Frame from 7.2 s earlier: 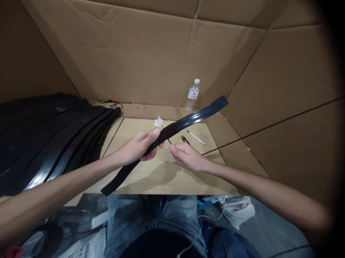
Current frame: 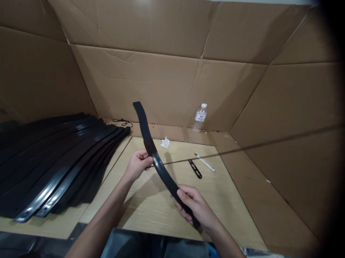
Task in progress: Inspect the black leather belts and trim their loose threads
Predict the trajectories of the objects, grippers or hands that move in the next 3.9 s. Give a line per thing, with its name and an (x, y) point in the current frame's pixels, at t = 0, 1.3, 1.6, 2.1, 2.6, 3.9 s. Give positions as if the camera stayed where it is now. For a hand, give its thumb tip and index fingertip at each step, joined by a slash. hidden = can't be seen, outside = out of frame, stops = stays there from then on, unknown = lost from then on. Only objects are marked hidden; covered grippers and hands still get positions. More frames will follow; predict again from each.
curved black belt strip: (153, 153) (145, 149) (148, 148) (148, 147) (147, 149) (150, 147)
long thin black cord: (243, 148) (201, 152) (199, 142) (198, 150) (197, 148) (190, 152)
left hand: (155, 158)/(153, 160) (148, 148)/(148, 158) (148, 148)/(147, 157) (149, 148)/(150, 154) (148, 148)/(144, 160) (151, 149)/(151, 159)
right hand: (177, 190)/(176, 201) (174, 170)/(170, 163) (174, 168)/(173, 160) (173, 168)/(173, 163) (174, 168)/(177, 169) (174, 168)/(174, 167)

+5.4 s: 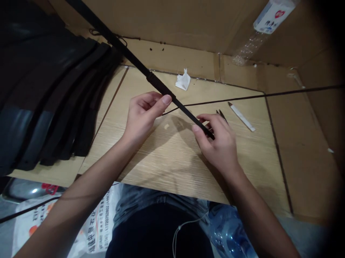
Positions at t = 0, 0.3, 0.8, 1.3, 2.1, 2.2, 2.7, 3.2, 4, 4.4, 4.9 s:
curved black belt strip: (164, 90) (165, 88) (164, 92) (168, 93) (169, 88) (171, 89) (172, 89) (167, 98) (168, 96) (170, 92) (168, 101)
long thin black cord: (248, 97) (252, 89) (256, 114) (300, 90) outside outside outside (343, 102) outside outside (326, 105)
left hand: (172, 96)/(164, 112) (170, 96)/(163, 113) (172, 96)/(165, 115) (167, 96)/(169, 115) (168, 100)/(168, 97) (169, 100)/(168, 98) (170, 103)/(171, 101) (174, 104)/(172, 105) (172, 103)/(171, 113) (171, 100)/(165, 117) (174, 105)/(172, 114)
right hand: (198, 126)/(197, 121) (198, 124)/(194, 118) (198, 125)/(202, 123) (200, 123)/(202, 114) (203, 125)/(190, 132) (206, 126)/(189, 137) (198, 122)/(194, 124) (201, 125)/(204, 126) (203, 125)/(205, 119) (200, 122)/(203, 114) (199, 124)/(200, 117)

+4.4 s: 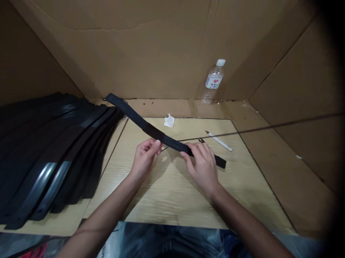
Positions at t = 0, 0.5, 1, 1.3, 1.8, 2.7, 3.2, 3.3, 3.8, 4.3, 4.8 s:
curved black belt strip: (159, 135) (159, 140) (161, 141) (158, 138) (158, 137) (149, 139) (153, 140) (152, 138) (151, 135) (153, 137) (153, 138)
long thin black cord: (248, 131) (246, 132) (244, 136) (244, 126) (244, 130) (245, 137) (266, 119) (272, 118) (273, 97) (261, 122) (257, 114)
left hand: (160, 141)/(158, 152) (163, 143)/(164, 149) (164, 143)/(164, 155) (159, 141)/(158, 154) (162, 142)/(164, 140) (158, 142)/(159, 140) (164, 142)/(165, 142) (162, 142)/(162, 134) (158, 141)/(152, 150) (160, 142)/(160, 149) (161, 143)/(157, 153)
right hand: (183, 152)/(185, 145) (183, 153)/(184, 148) (186, 153)/(185, 150) (179, 156)/(183, 148) (182, 154)/(184, 149) (176, 160)/(177, 154) (184, 152)/(186, 148) (182, 153)/(184, 144) (184, 152)/(184, 147) (184, 154)/(188, 146) (184, 154)/(192, 155)

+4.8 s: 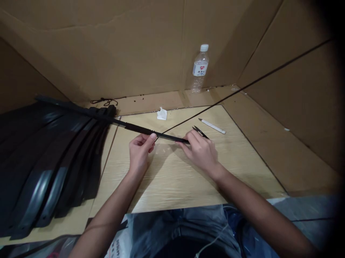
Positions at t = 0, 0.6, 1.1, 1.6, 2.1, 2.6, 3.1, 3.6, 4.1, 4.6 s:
curved black belt strip: (146, 131) (140, 129) (146, 132) (146, 130) (142, 129) (131, 126) (130, 126) (128, 126) (125, 119) (131, 123)
long thin black cord: (240, 90) (234, 87) (240, 93) (243, 83) (257, 99) (163, 206) (252, 130) (250, 144) (234, 154) (233, 141)
left hand: (154, 134)/(152, 144) (147, 130)/(148, 143) (154, 133)/(158, 138) (153, 133)/(158, 133) (150, 132)/(154, 134) (134, 124)/(135, 131) (136, 126)/(138, 138) (136, 131)/(134, 138) (134, 126)/(134, 136) (138, 127)/(138, 140)
right hand: (179, 142)/(186, 141) (177, 143)/(182, 139) (185, 137)/(189, 118) (204, 102)/(197, 121) (189, 133)/(186, 142) (175, 224)/(170, 249) (202, 132)/(199, 151) (191, 137)/(187, 143) (176, 148)/(170, 134) (178, 137)/(174, 129)

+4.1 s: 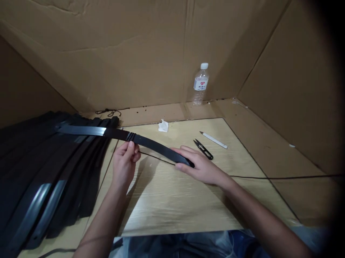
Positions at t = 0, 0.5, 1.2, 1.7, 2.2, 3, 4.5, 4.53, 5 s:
curved black belt strip: (127, 135) (133, 139) (134, 143) (138, 145) (138, 146) (141, 140) (137, 140) (138, 140) (133, 138)
long thin black cord: (237, 177) (235, 162) (238, 164) (237, 178) (237, 159) (235, 154) (235, 152) (235, 151) (235, 155)
left hand: (135, 142)/(135, 152) (139, 144)/(138, 155) (146, 147)/(145, 151) (152, 150)/(151, 152) (155, 152)/(152, 153) (153, 150)/(149, 160) (149, 148)/(147, 155) (148, 147)/(148, 154) (143, 146)/(138, 158)
right hand: (176, 166)/(170, 150) (178, 153)/(175, 145) (177, 154)/(176, 148) (182, 155)/(182, 153) (181, 154)/(184, 157) (182, 157)/(183, 155) (174, 161)/(175, 157) (172, 161)/(173, 155) (169, 160)/(170, 159)

